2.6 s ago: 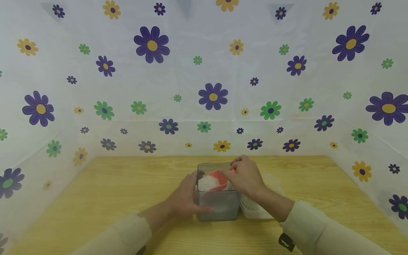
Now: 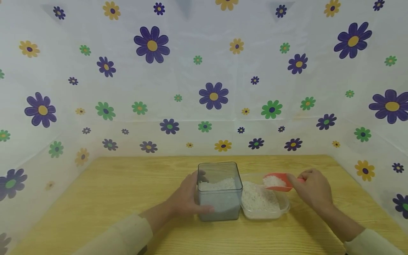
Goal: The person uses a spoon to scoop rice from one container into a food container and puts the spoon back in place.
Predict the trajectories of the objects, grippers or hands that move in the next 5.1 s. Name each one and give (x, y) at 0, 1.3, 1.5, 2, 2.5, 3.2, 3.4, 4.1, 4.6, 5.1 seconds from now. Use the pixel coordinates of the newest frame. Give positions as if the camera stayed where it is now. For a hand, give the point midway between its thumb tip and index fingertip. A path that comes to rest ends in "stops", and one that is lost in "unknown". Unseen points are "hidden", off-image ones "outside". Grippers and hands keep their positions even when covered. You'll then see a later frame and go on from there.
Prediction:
red plastic scoop: (281, 182) (292, 180) (292, 182) (290, 188) (279, 176) (227, 175) (220, 178) (213, 184) stops
right hand: (279, 178) (291, 175) (293, 177) (288, 180) (280, 169) (226, 169) (217, 170) (207, 173) stops

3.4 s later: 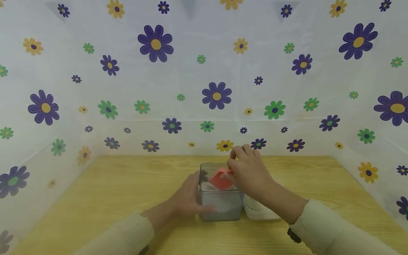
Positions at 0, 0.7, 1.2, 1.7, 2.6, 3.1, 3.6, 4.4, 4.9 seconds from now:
red plastic scoop: (222, 178) (215, 184) (214, 185) (215, 186) (216, 183) (217, 179) (219, 177) (234, 164) (253, 163)
right hand: (220, 170) (209, 173) (212, 176) (211, 176) (212, 172) (216, 166) (219, 165) (234, 158) (254, 161)

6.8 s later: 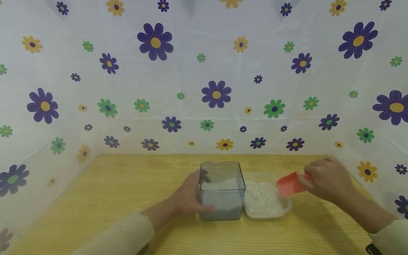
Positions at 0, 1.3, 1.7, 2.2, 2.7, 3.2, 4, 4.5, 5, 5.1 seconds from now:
red plastic scoop: (292, 184) (231, 170) (221, 178) (222, 182) (227, 185) (230, 189) (234, 190) (234, 190) (230, 189) (229, 189)
right hand: (294, 175) (230, 164) (222, 171) (225, 176) (223, 173) (222, 176) (234, 177) (235, 179) stops

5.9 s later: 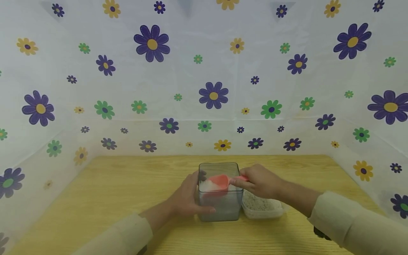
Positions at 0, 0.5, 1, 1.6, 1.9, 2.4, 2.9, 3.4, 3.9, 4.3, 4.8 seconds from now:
red plastic scoop: (221, 183) (221, 182) (222, 181) (232, 169) (245, 164) (267, 168) (274, 187) (273, 197) (277, 197) (282, 188) (271, 160)
right hand: (230, 181) (232, 180) (235, 179) (245, 169) (257, 167) (277, 169) (283, 183) (278, 189) (276, 182) (281, 175) (275, 152)

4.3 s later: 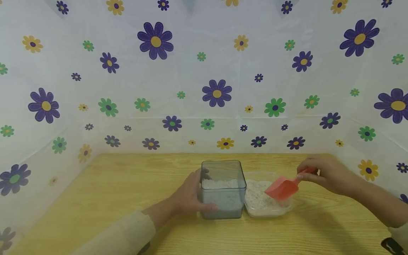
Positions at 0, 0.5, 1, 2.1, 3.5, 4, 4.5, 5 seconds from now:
red plastic scoop: (286, 187) (274, 159) (242, 167) (221, 180) (218, 179) (219, 175) (221, 174) (223, 171)
right hand: (284, 174) (279, 150) (248, 158) (222, 171) (221, 171) (224, 168) (226, 167) (229, 165)

